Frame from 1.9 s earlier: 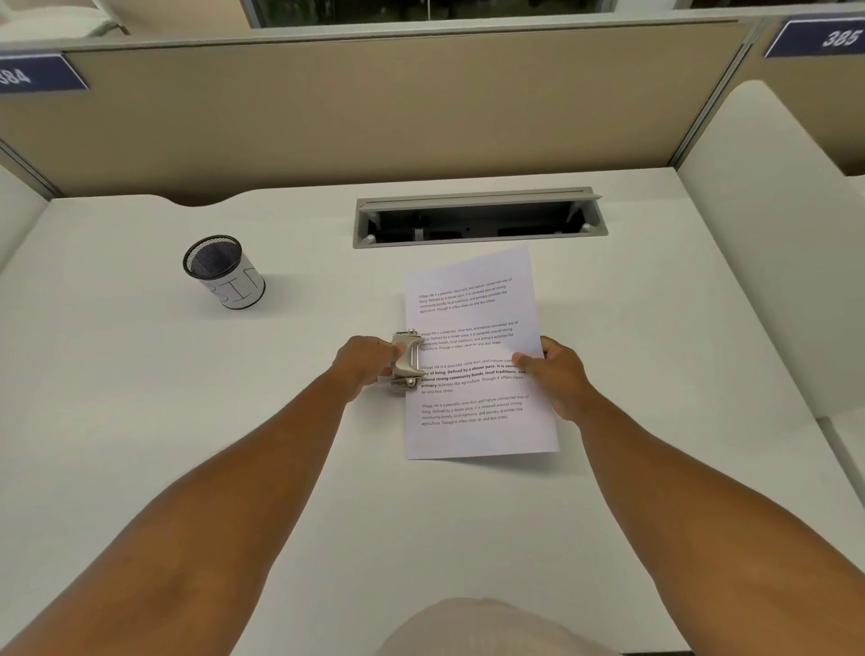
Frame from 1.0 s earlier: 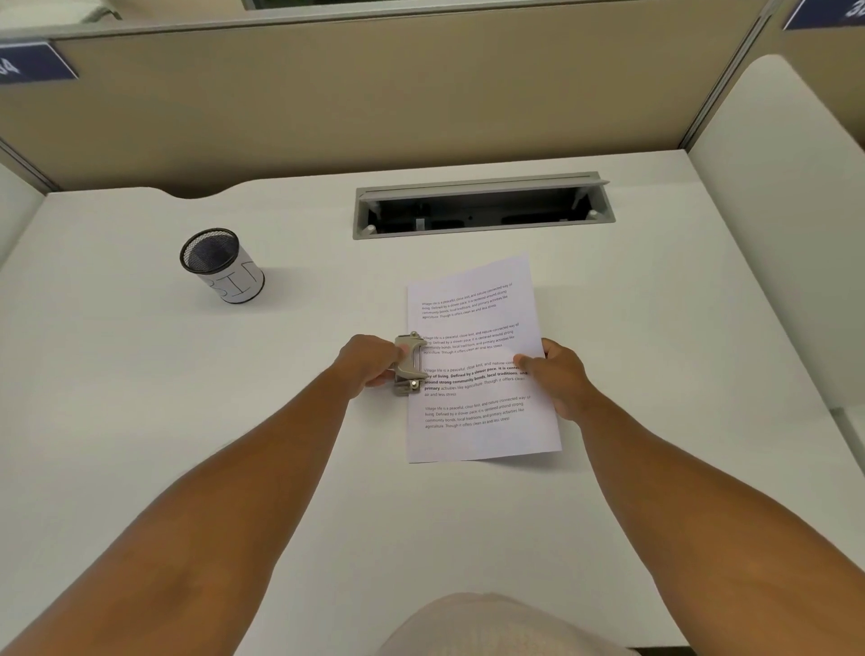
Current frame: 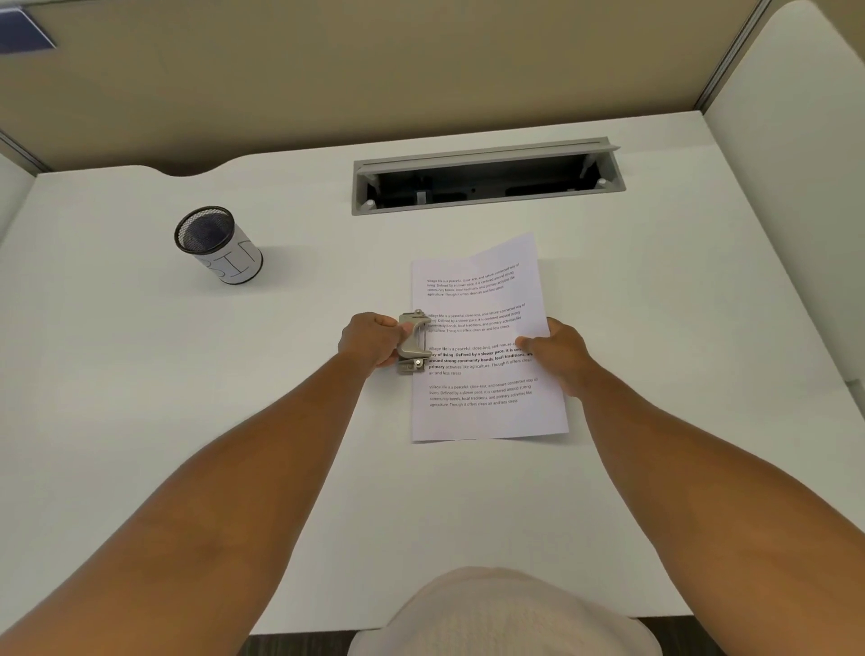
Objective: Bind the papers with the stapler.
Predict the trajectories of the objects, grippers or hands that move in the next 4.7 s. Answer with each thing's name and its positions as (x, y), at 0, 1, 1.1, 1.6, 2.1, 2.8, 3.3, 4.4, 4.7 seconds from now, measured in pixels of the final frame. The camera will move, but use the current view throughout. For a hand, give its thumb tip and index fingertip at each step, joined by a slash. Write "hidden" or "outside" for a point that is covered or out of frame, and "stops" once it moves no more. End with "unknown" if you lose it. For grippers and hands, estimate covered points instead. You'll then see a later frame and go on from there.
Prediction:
printed white paper sheets: (484, 342) (483, 342) (483, 341) (484, 339) (485, 341) (493, 338) (527, 322) (548, 274) (540, 280)
left hand: (412, 326)/(400, 329) (410, 328)/(399, 332) (411, 328)/(395, 330) (409, 327)/(394, 332) (411, 320)/(391, 319) (412, 319)/(394, 325) (426, 298)/(410, 292) (469, 272)/(467, 269) (464, 256)/(465, 258)
right hand: (521, 342)/(521, 329) (520, 343)/(521, 327) (520, 344)/(520, 328) (517, 344)/(520, 328) (519, 342)/(520, 326) (531, 339)/(529, 322) (568, 326)/(564, 307) (590, 290)/(598, 269) (582, 298)/(588, 276)

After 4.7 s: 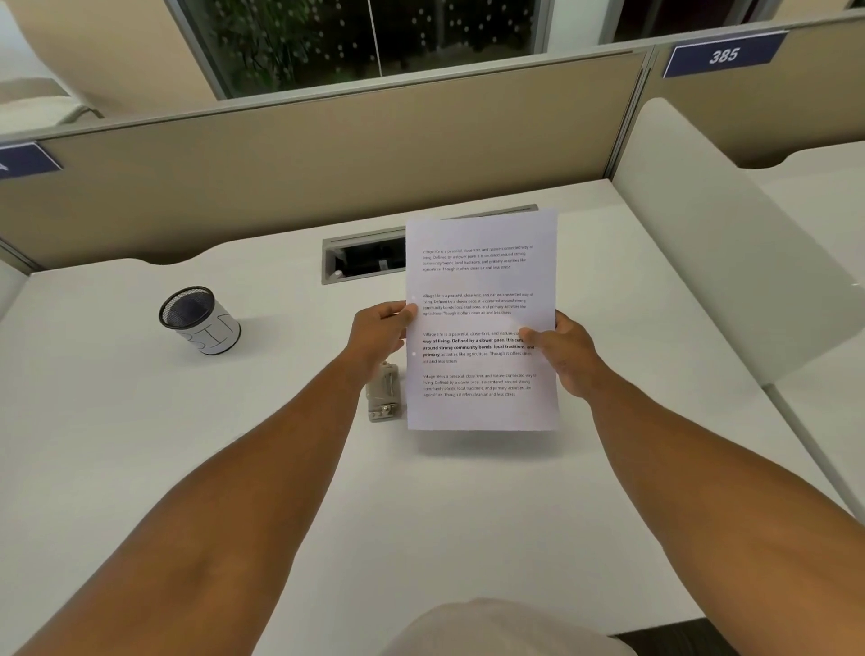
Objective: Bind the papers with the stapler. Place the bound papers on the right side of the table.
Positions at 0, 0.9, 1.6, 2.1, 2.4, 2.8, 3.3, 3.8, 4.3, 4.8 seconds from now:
printed white paper sheets: (481, 322) (491, 328) (538, 333) (568, 313) (590, 302) (606, 300) (615, 303) (618, 302) (619, 299) (625, 295)
left hand: (415, 307)/(416, 309) (429, 328)/(427, 327) (482, 319)/(478, 319) (518, 302)/(519, 300) (543, 296)/(542, 295) (562, 297)/(563, 298) (571, 299)/(562, 298) (573, 298)/(565, 296) (571, 297)/(564, 294) (551, 294)/(543, 295)
right hand: (519, 334)/(522, 315) (532, 338)/(532, 321) (599, 326)/(591, 313) (633, 302)/(625, 288) (656, 290)/(652, 278) (673, 284)/(671, 272) (674, 289)/(677, 280) (647, 289)/(648, 282) (646, 291)/(643, 284) (599, 288)/(601, 281)

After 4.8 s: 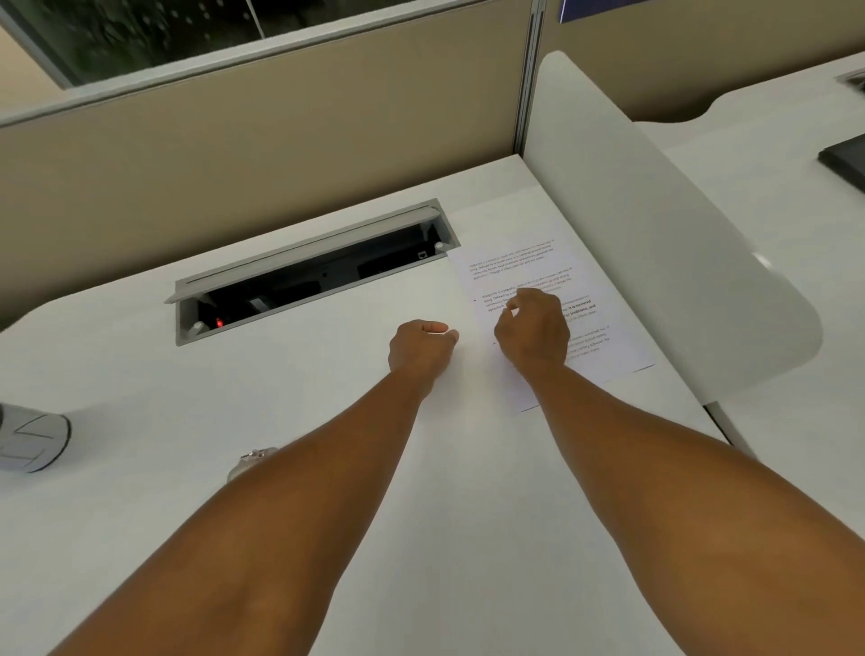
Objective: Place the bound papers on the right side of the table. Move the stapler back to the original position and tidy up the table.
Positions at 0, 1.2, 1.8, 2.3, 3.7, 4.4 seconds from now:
metal hole punch (stapler): (251, 465) (251, 465) (259, 491) (257, 488) (88, 542) (82, 546)
left hand: (454, 328)/(446, 328) (256, 458)/(249, 447) (236, 483)/(234, 503) (233, 489)/(236, 514) (56, 550)/(58, 571) (126, 497)/(115, 478)
right hand: (510, 311)/(514, 299) (328, 452)/(326, 424) (295, 501)/(295, 468) (285, 504)/(289, 469) (259, 487)/(256, 446) (276, 472)/(272, 446)

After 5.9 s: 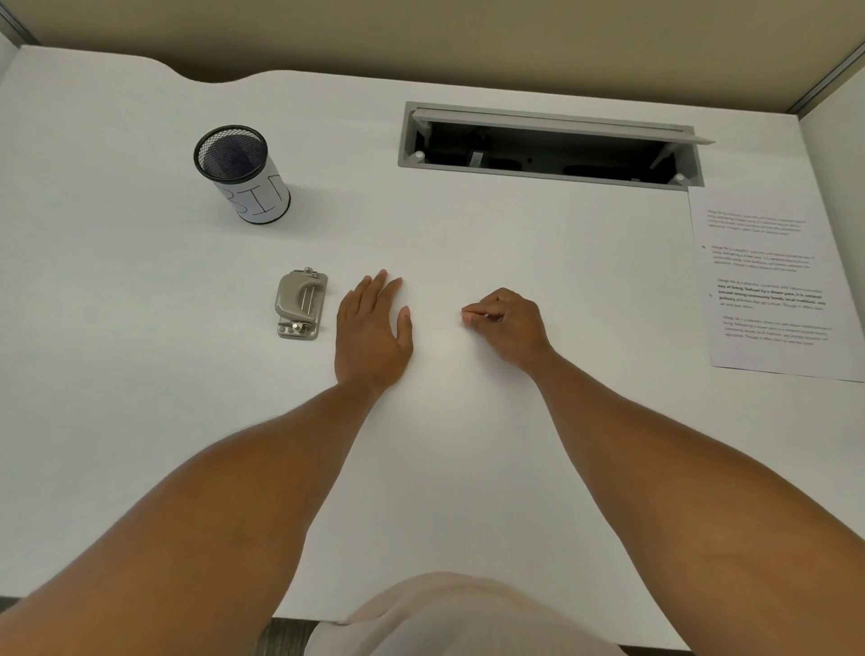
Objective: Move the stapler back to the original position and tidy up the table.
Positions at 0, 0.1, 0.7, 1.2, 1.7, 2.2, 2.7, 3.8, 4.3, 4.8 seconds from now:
left hand: (401, 311)/(395, 281) (401, 310)/(394, 282) (401, 310)/(394, 282) (401, 311)/(395, 282) (402, 310)/(395, 282) (402, 311)/(394, 283) (417, 309)/(418, 299) (458, 301)/(452, 310) (454, 305)/(454, 305) (461, 309)/(462, 314)
right hand: (466, 317)/(462, 313) (469, 318)/(465, 311) (464, 325)/(459, 323) (485, 304)/(476, 312) (476, 320)/(472, 321) (486, 325)/(475, 325) (496, 308)/(483, 310) (498, 299)/(489, 300) stops

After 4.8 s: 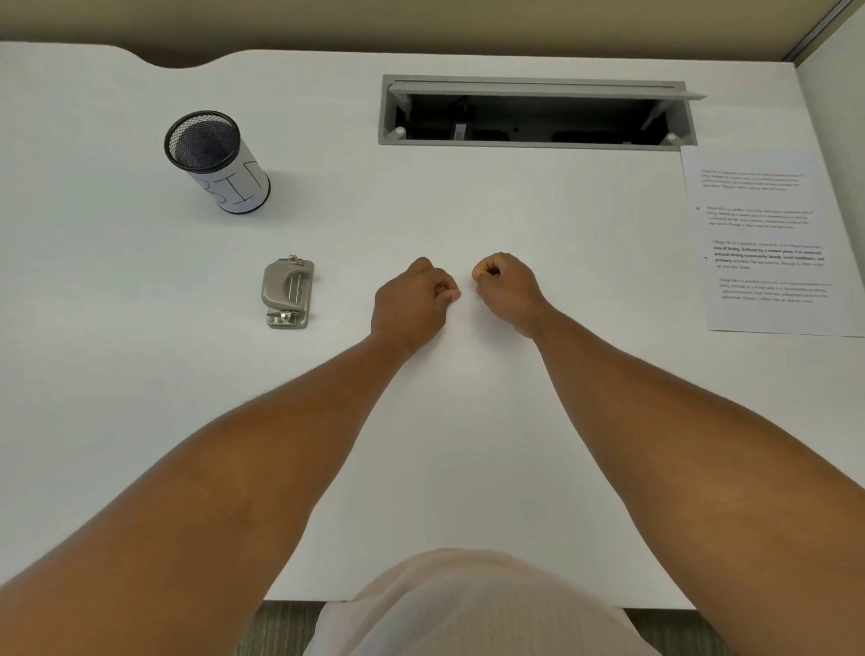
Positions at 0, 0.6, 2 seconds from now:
left hand: (451, 288)/(453, 293) (419, 275)/(427, 273) (177, 129)/(171, 123)
right hand: (486, 276)/(476, 278) (483, 268)/(474, 269) (216, 129)/(209, 135)

